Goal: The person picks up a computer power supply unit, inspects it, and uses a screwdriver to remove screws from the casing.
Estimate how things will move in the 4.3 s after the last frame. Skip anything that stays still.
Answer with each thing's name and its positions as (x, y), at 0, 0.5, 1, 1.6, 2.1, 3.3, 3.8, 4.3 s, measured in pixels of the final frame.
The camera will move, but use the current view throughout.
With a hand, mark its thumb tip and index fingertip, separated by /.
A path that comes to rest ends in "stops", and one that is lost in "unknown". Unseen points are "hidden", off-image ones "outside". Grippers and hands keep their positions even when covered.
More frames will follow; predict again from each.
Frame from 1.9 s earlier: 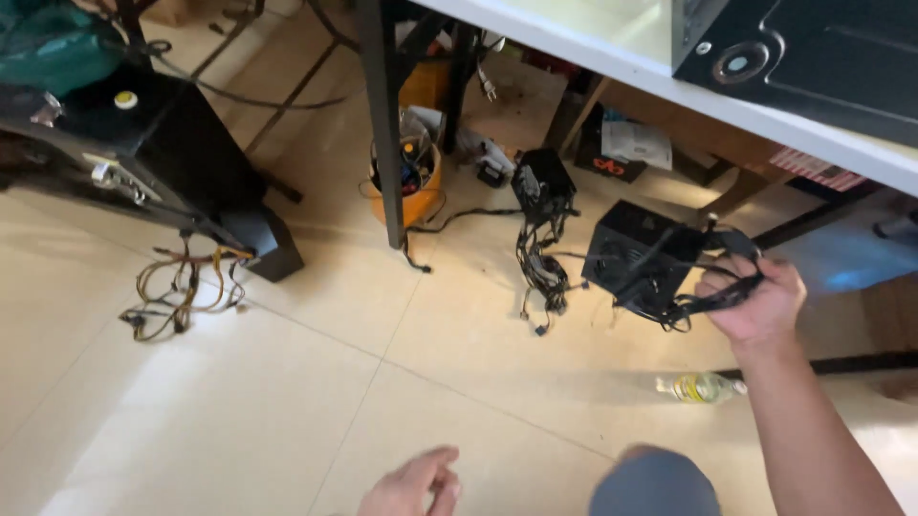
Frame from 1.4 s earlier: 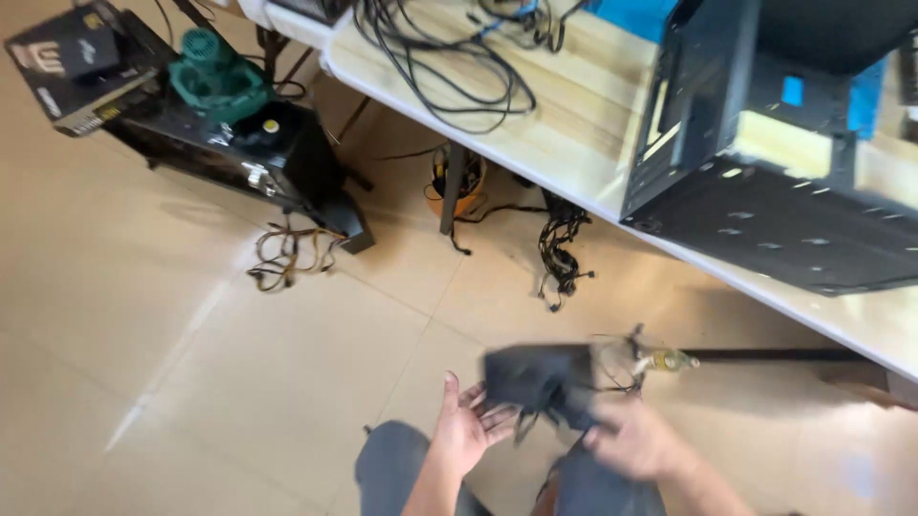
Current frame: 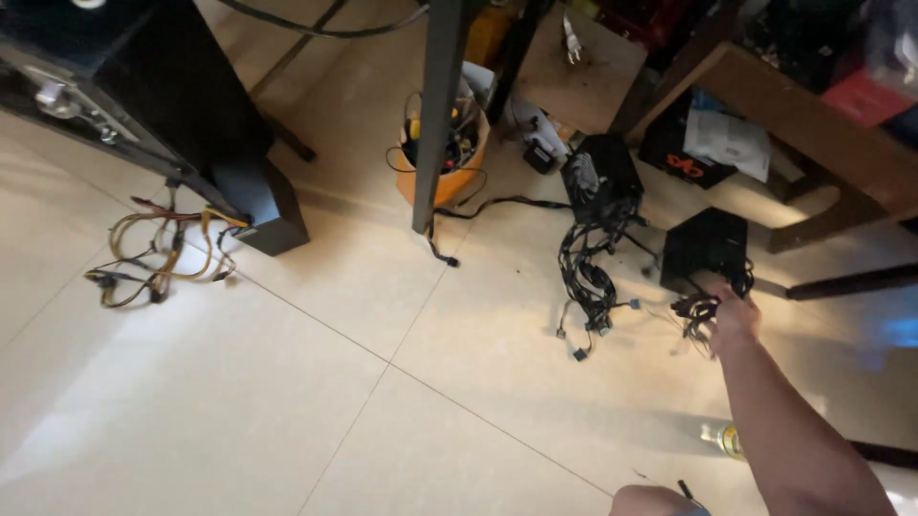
black 750W power supply with white fan: (601, 178) (584, 175) (580, 326) hidden hidden hidden hidden hidden
right hand: (724, 275)/(725, 281) (584, 193)/(616, 204) (608, 316)/(610, 311) unknown

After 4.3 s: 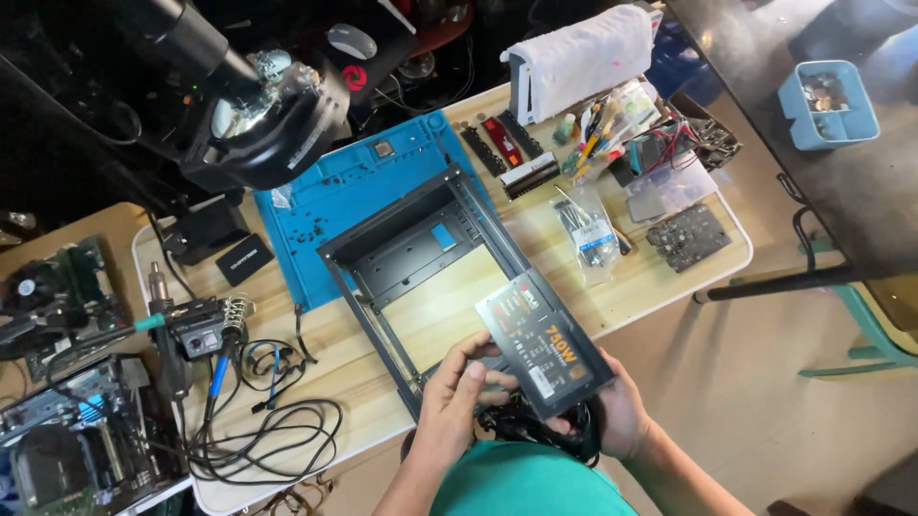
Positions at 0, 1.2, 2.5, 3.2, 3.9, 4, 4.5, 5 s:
black 750W power supply with white fan: (545, 344) (462, 357) (474, 336) (470, 347) (517, 328) (513, 340) (536, 335) (530, 352)
left hand: (478, 364)/(491, 332) (415, 358)/(452, 362) (446, 301)/(426, 280) (448, 323)/(421, 291) (542, 373)/(494, 273) (530, 351)/(481, 258) (498, 377)/(473, 323) (502, 386)/(490, 327)
right hand: (593, 349)/(533, 372) (522, 384)/(516, 323) (525, 262)/(519, 245) (538, 305)/(544, 252) (534, 380)/(522, 289) (542, 382)/(527, 289) (566, 356)/(558, 319) (552, 386)/(559, 329)

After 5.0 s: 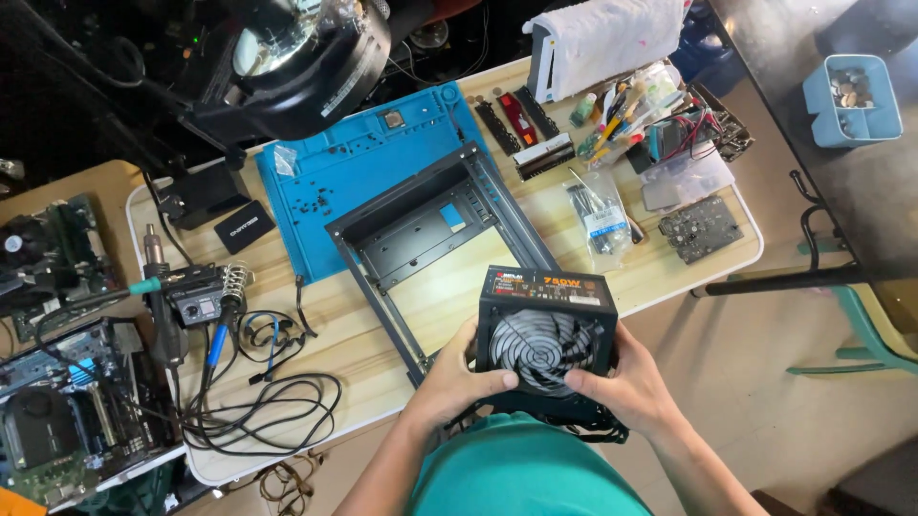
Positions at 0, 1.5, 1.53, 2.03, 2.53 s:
black 750W power supply with white fan: (545, 338) (634, 386) (634, 386) (571, 352) (515, 364)
left hand: (518, 372)/(504, 311) (618, 449)/(615, 372) (619, 449)/(615, 372) (569, 406)/(526, 319) (488, 392)/(455, 343)
right hand: (567, 374)/(573, 317) (634, 352)/(590, 339) (634, 353)/(592, 340) (613, 358)/(576, 345) (592, 337)/(554, 343)

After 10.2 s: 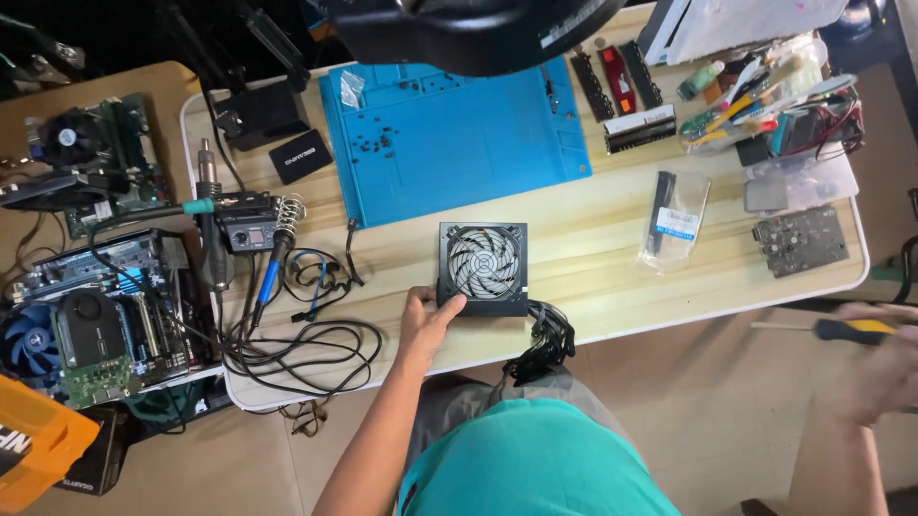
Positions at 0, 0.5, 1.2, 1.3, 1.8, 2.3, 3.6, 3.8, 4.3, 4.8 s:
black 750W power supply with white fan: (483, 267) (493, 278) (496, 279) (497, 281) (494, 280) (501, 276) (531, 260) (529, 259) (525, 266) (518, 274)
yellow and black screwdriver: (839, 330) (555, 316) (582, 326) (602, 333) (637, 353) (687, 282) (634, 239) stops
small red screwdriver: hidden hidden hidden hidden hidden hidden (753, 129) (780, 126) (790, 239) (599, 269)
left hand: (461, 298)/(435, 300) (480, 316)/(451, 312) (471, 312)/(450, 311) (470, 314)/(451, 313) (461, 312)/(451, 310) (463, 304)/(445, 295) (560, 323)/(489, 258) (554, 320)/(489, 257) (547, 323)/(486, 262) (539, 331)/(478, 266)
right hand: (886, 311)/(892, 323) (534, 328)/(542, 298) (574, 337)/(577, 306) (591, 345)/(595, 315) (624, 361)/(666, 320) (685, 308)/(690, 293) (767, 128)/(755, 115) (802, 122)/(803, 113) (776, 237)/(792, 229) (598, 274)/(599, 262)

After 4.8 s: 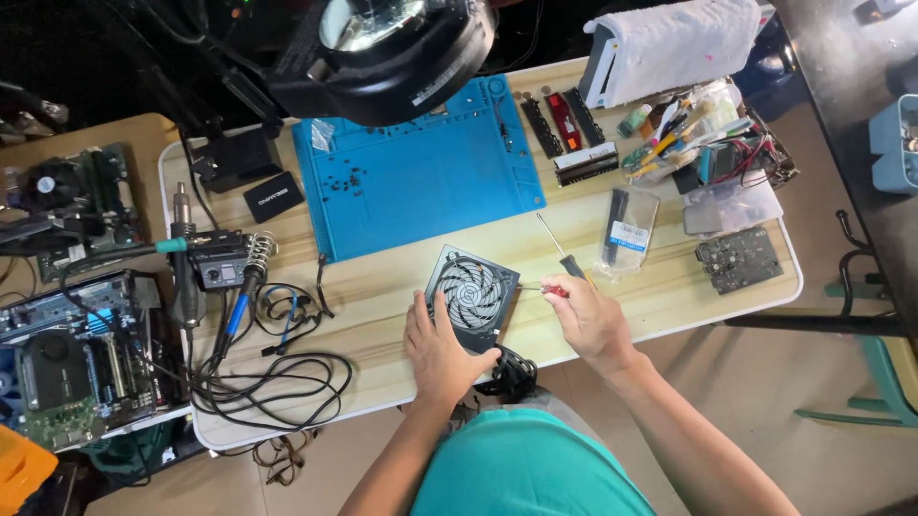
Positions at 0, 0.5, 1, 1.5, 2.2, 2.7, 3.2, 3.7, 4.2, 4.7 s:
black 750W power supply with white fan: (472, 297) (471, 296) (471, 296) (469, 295) (465, 296) (461, 297) (455, 300) (458, 297) (452, 303) (460, 291)
small red screwdriver: (546, 290) (547, 285) (531, 282) (524, 280) (520, 277) hidden hidden hidden hidden (517, 281)
left hand: (497, 353)/(438, 292) (498, 354)/(437, 292) (500, 354)/(439, 292) (498, 354)/(438, 292) (513, 322)/(497, 281) (533, 292)/(529, 292) (525, 291)/(526, 287) (519, 281)/(526, 278) (523, 290)/(518, 285) (521, 288)/(518, 278)
right hand: (546, 294)/(546, 283) (543, 289)/(545, 280) (533, 285)/(537, 280) (527, 280)/(547, 282) (523, 282)/(531, 282) (526, 278)/(529, 300) (510, 288)/(523, 302) (517, 280)/(524, 293) (503, 290)/(509, 282) (524, 281)/(531, 271)

